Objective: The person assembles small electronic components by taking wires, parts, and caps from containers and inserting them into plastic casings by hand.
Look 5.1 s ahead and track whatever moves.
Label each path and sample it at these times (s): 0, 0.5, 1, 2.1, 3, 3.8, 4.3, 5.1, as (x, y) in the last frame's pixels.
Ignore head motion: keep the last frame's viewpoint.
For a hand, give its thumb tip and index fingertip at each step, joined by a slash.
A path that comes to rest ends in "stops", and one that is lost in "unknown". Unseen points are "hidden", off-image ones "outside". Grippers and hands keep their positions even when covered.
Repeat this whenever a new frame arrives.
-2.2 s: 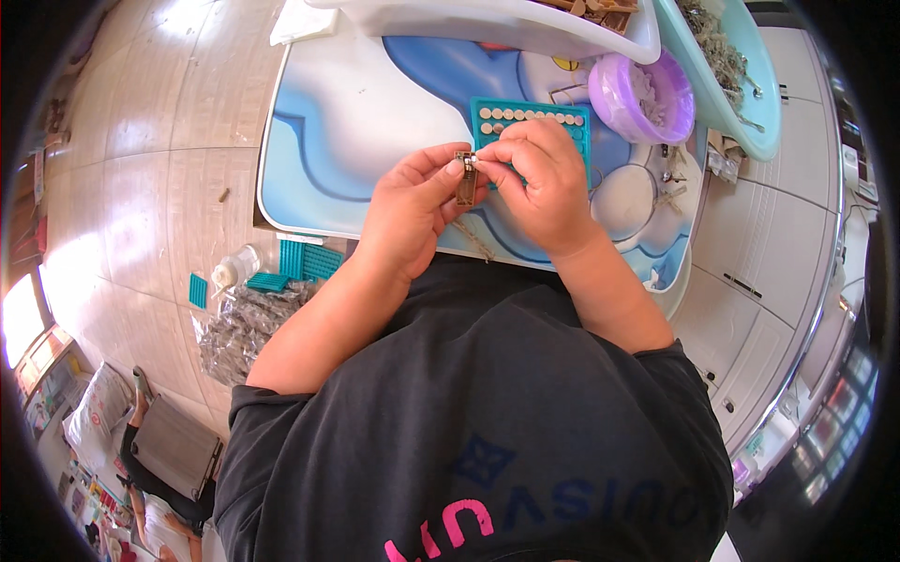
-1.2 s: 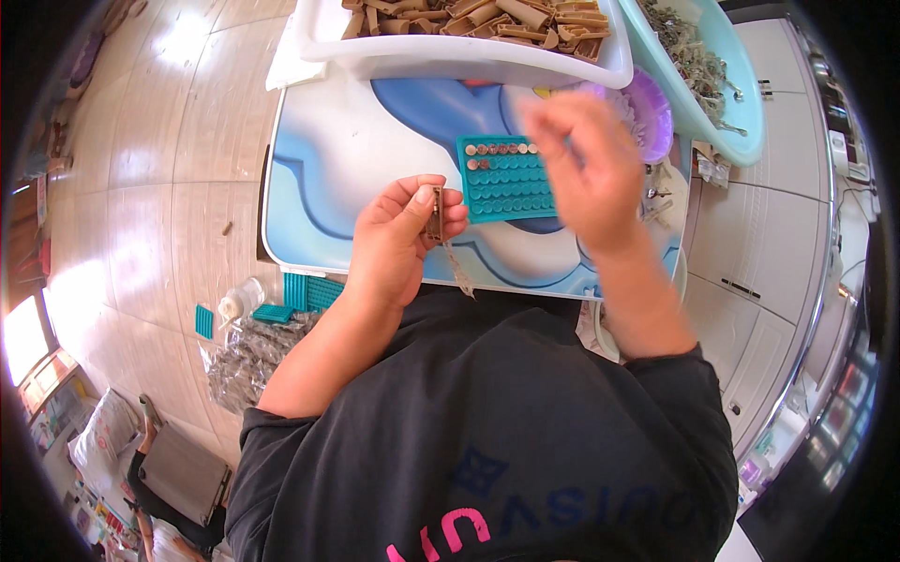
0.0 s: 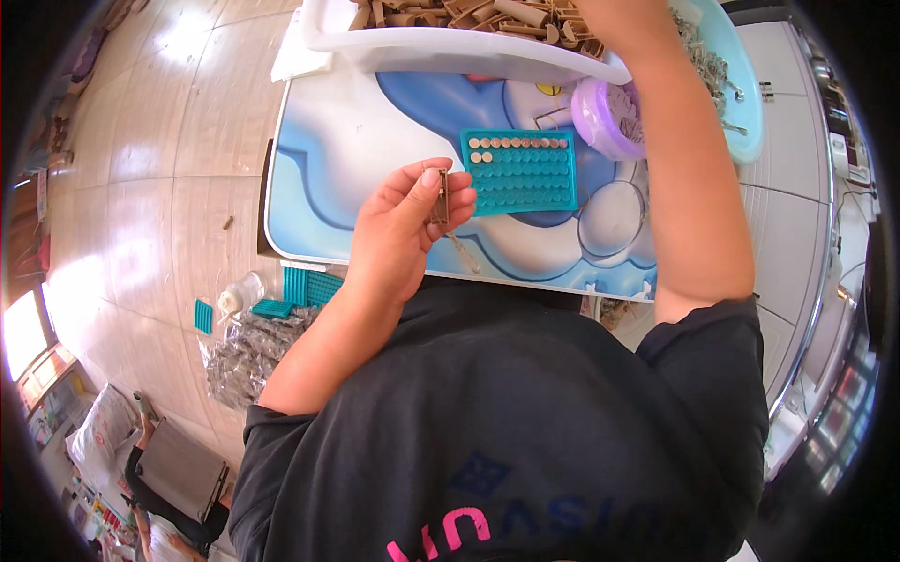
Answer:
brown casing half with LED wire fitted: (440, 198) (520, 235) (502, 242) (500, 225) (534, 216) (510, 225) stops
brown plastic casing cover: hidden (537, 228) (536, 243) (511, 224) (536, 222) (513, 222) stops
left hand: (430, 171)/(447, 164) (518, 226)/(529, 222) (497, 208)/(527, 224) (501, 193)/(530, 188) (522, 245)/(516, 217) (517, 198)/(534, 193) (521, 202)/(532, 199) (509, 195)/(524, 194)
right hand: outside (532, 212)/(533, 209) (538, 274)/(530, 207) (511, 251)/(522, 192) (553, 229)/(552, 201) (626, 99)/(625, 88) (611, 99)/(609, 83) (654, 117)/(655, 108)

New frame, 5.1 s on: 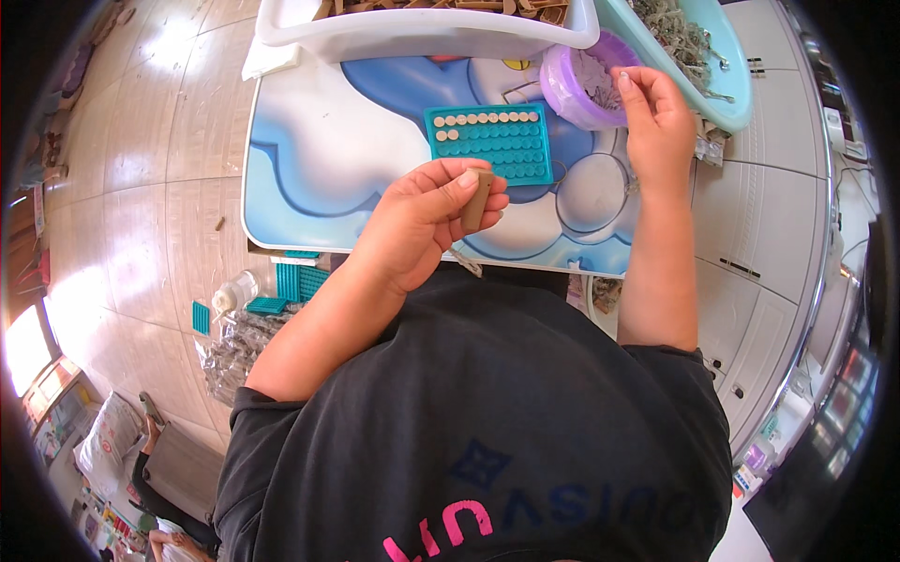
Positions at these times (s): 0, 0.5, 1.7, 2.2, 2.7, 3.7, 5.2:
brown casing half with LED wire fitted: (472, 202) (477, 192) (472, 199) (473, 199) (469, 203) (474, 205) (556, 158)
brown plastic casing cover: (477, 200) (481, 191) (477, 197) (477, 197) (473, 201) (478, 204) (559, 157)
small clear plastic tab: (616, 73) (503, 165) (487, 180) (483, 178) (479, 183) (486, 183) hidden
left hand: (469, 170)/(486, 168) (463, 164)/(492, 166) (459, 165)/(492, 173) (461, 166)/(488, 176) (457, 170)/(485, 180) (462, 171)/(486, 183) (510, 135)/(508, 117)
right hand: (621, 80)/(621, 71) (512, 173)/(514, 163) (498, 185)/(505, 180) (491, 179)/(497, 175) (488, 183)/(499, 182) (490, 180)/(503, 180) (550, 182)/(568, 151)

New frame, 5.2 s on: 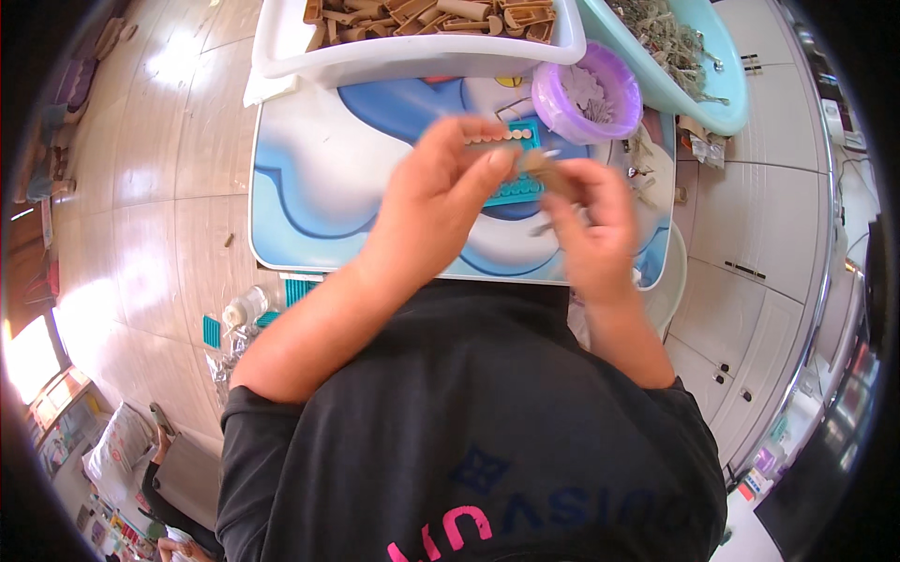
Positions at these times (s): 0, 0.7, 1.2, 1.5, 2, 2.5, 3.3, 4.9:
brown plastic casing half: hidden hidden (508, 324) (478, 273) (481, 257) (484, 241) (467, 219) (448, 200)
green circuit board with LED wire: hidden (625, 191) (627, 188) (628, 185) (487, 207) (493, 213) (469, 250) (450, 184)
left hand: (501, 155)/(500, 136) outside (510, 342)/(522, 327) (511, 251)/(530, 240) (484, 198)/(504, 215) (482, 205)/(505, 235) (456, 198)/(470, 188) (434, 180)/(448, 167)
right hand: (544, 198)/(561, 167) (681, 250)/(688, 245) (650, 155)/(653, 151) (640, 184)/(633, 181) (522, 224)/(522, 217) (515, 215)/(519, 209) (481, 245)/(483, 235) (462, 243)/(475, 226)

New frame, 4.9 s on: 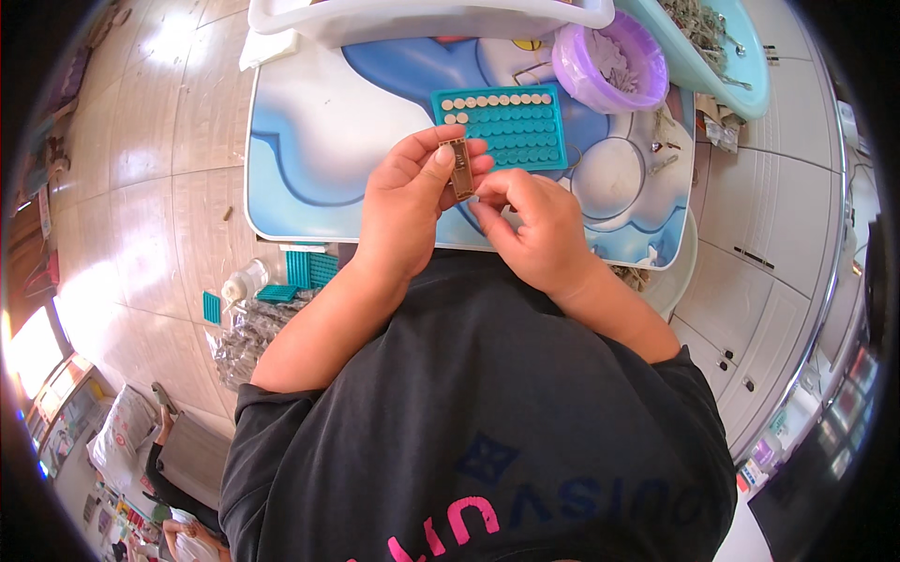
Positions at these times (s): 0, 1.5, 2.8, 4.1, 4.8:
brown plastic casing half: (460, 167) (435, 166) (427, 153) (426, 157) (417, 161)
green circuit board with LED wire: (458, 152) (433, 150) (427, 136) (424, 140) (420, 143)
stack of silver button cells: (461, 118) (461, 119) (431, 130) (419, 138) hidden
left hand: (445, 145)/(460, 132) (417, 145)/(434, 132) (408, 134)/(427, 124) (411, 132)/(428, 123) (409, 136)/(428, 132)
right hand: (474, 213)/(489, 194) (477, 136)/(475, 121) (450, 127)/(459, 119) (435, 140)/(439, 131) outside

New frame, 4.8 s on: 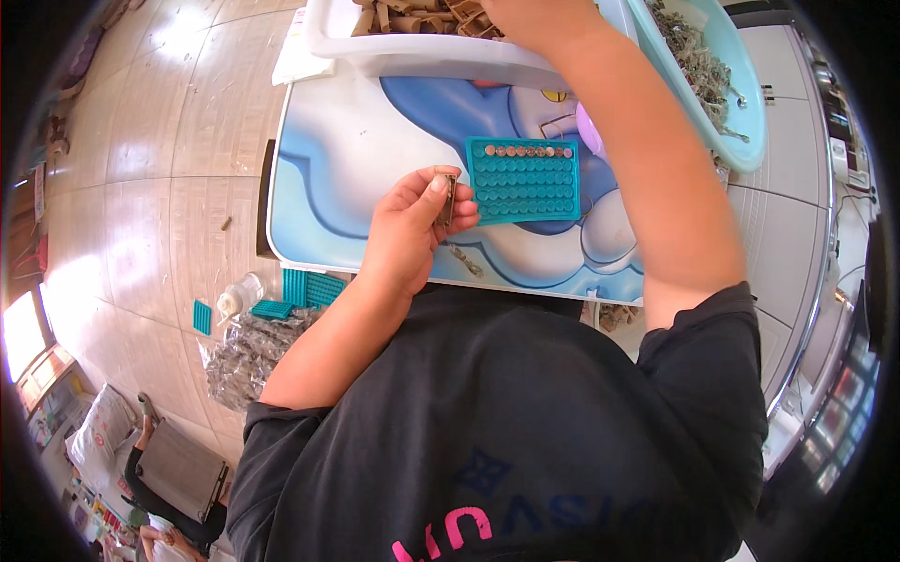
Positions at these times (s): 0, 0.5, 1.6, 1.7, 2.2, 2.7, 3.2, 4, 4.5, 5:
brown plastic casing half: (446, 201) (437, 202) (448, 209) (455, 210) (467, 215) (491, 185) (515, 190) (492, 175) (500, 203) (495, 204)
green circuit board with LED wire: (450, 184) (441, 185) (448, 190) (456, 191) (468, 198) (489, 174) (518, 187) (490, 163) (507, 196) (501, 203)
stack of silver button cells: hidden hidden hidden hidden hidden (491, 180) (501, 169) (517, 150) hidden hidden
left hand: (441, 176)/(457, 173) (434, 179)/(450, 169) (439, 182)/(453, 174) (450, 182)/(464, 175) (459, 185)/(472, 180) (492, 179)/(488, 149) (502, 204)/(524, 161) (496, 175)/(491, 149) (503, 223)/(503, 184) (500, 222)/(494, 190)
right hand: outside outside (604, 212)/(607, 200) (599, 222)/(602, 212) (594, 215)/(601, 194) (538, 153)/(499, 147) (530, 152)/(495, 149) (556, 166)/(535, 154) (506, 208)/(508, 207) (504, 215)/(508, 213)

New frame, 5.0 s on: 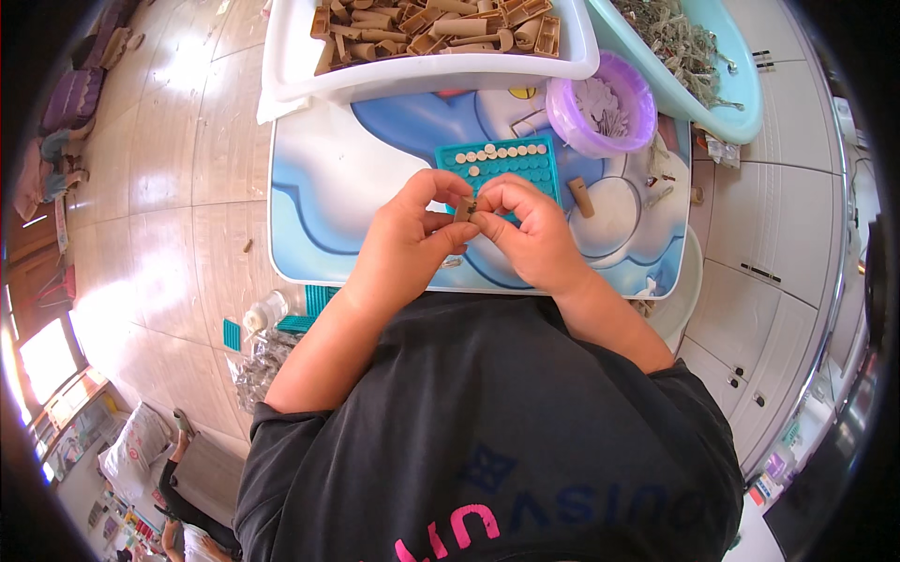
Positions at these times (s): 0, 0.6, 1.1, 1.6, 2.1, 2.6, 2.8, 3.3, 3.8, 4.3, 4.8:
brown plastic casing half: (464, 211) (466, 205) (463, 210) (458, 215) (404, 167) (406, 148) stops
green circuit board with LED wire: (472, 208) (472, 204) (471, 211) (469, 221) (492, 227) (476, 221) (474, 223) (476, 223) (480, 218) (486, 225) (476, 237)
left hand: (473, 227)/(464, 196) (474, 221)/(462, 185) (469, 226)/(462, 194) (465, 225)/(459, 200) (402, 156)/(402, 146) (516, 9)/outside (555, 23)/outside outside (390, 166)/(392, 127) (341, 157)/(324, 115) (377, 171)/(347, 172)
right hand: (478, 220)/(482, 217) (478, 212)/(483, 216) (478, 216)/(481, 222) (476, 221)/(475, 225) (499, 219)/(496, 220) (481, 223)/(473, 221) (480, 228)/(476, 226) (480, 226)/(473, 221) (485, 223)/(484, 227) (489, 226)/(488, 230) (482, 239)/(476, 239)

